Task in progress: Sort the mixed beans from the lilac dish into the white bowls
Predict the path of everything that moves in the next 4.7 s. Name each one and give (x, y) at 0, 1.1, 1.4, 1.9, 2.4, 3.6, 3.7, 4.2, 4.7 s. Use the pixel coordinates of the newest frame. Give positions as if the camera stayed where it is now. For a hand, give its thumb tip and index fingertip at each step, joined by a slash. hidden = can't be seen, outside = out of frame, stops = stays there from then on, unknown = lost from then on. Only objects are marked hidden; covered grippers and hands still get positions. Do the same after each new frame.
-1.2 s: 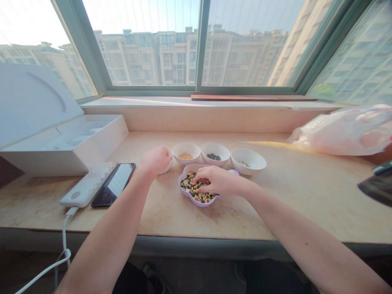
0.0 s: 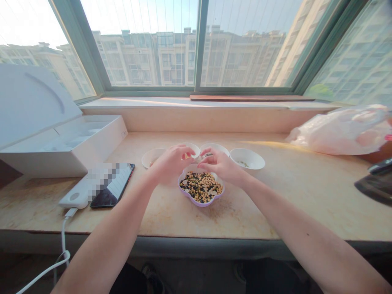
small yellow bean: hidden hidden hidden (199, 178) (200, 166) hidden hidden hidden hidden
left hand: (191, 158)/(194, 159) (182, 154)/(184, 158) (182, 154)/(185, 155) (184, 155)/(187, 156) (194, 159)/(197, 161) (183, 152)/(183, 156) (184, 152)/(183, 155) (187, 154)/(188, 158) (188, 156)/(189, 160)

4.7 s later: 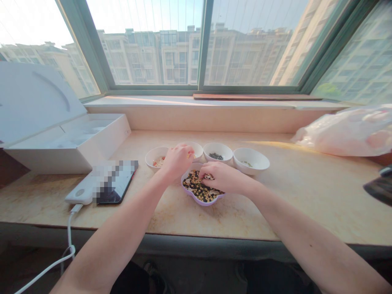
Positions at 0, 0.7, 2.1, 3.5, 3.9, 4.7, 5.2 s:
small pale bean: hidden (200, 177) (241, 156) hidden hidden hidden hidden
small pale bean: hidden hidden (210, 185) (208, 159) (216, 153) (242, 155) hidden
left hand: (191, 155)/(191, 160) (191, 156)/(193, 159) (206, 185)/(209, 192) (206, 161)/(207, 164) (204, 170)/(208, 171) (202, 174)/(208, 179) (189, 149)/(192, 148)
right hand: (204, 181)/(200, 185) (198, 177)/(204, 180) (245, 160)/(241, 161) (205, 160)/(207, 168) (215, 154)/(217, 159) (242, 159)/(242, 161) (200, 183)/(195, 182)

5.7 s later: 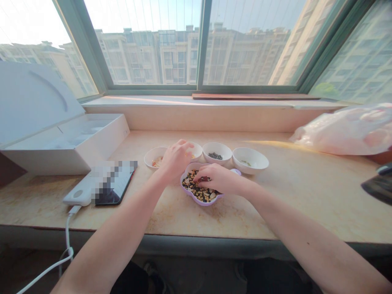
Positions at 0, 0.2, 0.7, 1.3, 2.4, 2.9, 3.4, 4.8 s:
small yellow bean: hidden hidden (194, 179) (206, 156) hidden hidden hidden hidden
left hand: (189, 153)/(194, 149) (191, 154)/(196, 151) (193, 155)/(197, 153) (206, 162)/(208, 165) (194, 154)/(199, 156) (203, 159)/(205, 164) (188, 151)/(188, 157) (189, 154)/(192, 155)
right hand: (198, 184)/(193, 187) (199, 183)/(193, 188) (200, 182)/(194, 183) (202, 158)/(200, 152) (202, 166)/(200, 162) (200, 158)/(197, 154) (199, 201)/(189, 184) (196, 186)/(201, 187)

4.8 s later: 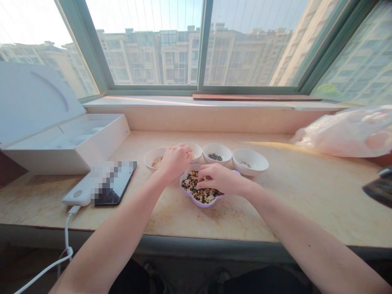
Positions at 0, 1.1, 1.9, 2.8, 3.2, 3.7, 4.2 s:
small yellow bean: hidden hidden hidden hidden (197, 183) (208, 163) (205, 164)
left hand: (189, 155)/(192, 156) (202, 162)/(207, 165) (186, 152)/(187, 157) (189, 155)/(192, 155) (191, 156)/(193, 160) (208, 160)/(201, 172) (205, 164)/(201, 172)
right hand: (196, 187)/(200, 188) (202, 162)/(204, 160) unknown

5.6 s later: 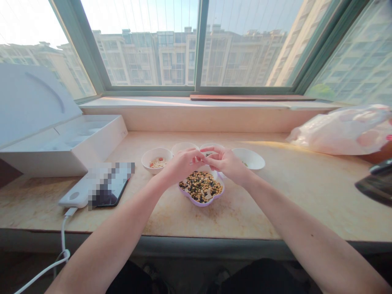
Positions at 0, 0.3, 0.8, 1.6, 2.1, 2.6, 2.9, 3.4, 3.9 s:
small black bean: hidden hidden hidden (189, 190) (212, 149) hidden hidden hidden hidden
small black bean: hidden hidden hidden hidden hidden hidden (187, 186) (199, 167) (204, 161)
left hand: (204, 162)/(205, 165) (198, 158)/(199, 164) (186, 150)/(188, 152) (188, 153)/(191, 154) unknown
right hand: (199, 158)/(198, 153) (202, 158)/(196, 159) (192, 193)/(186, 191) (192, 191)/(188, 195) (212, 149)/(214, 155) (216, 150)/(214, 150) (213, 151)/(213, 153) (212, 152)/(209, 154) (201, 161)/(203, 171)

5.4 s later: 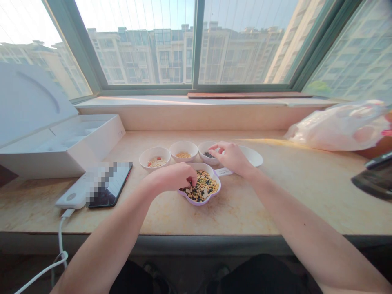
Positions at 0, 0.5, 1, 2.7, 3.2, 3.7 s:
left hand: (186, 184)/(192, 193) (199, 167)/(198, 170) (201, 164)/(199, 168) (196, 179)/(195, 187) (186, 156)/(189, 160) (184, 153)/(187, 153)
right hand: (209, 151)/(209, 153) (204, 151)/(204, 156) (200, 163)/(201, 172) (206, 153)/(203, 153) (202, 163)/(197, 164) (196, 196)/(191, 184)

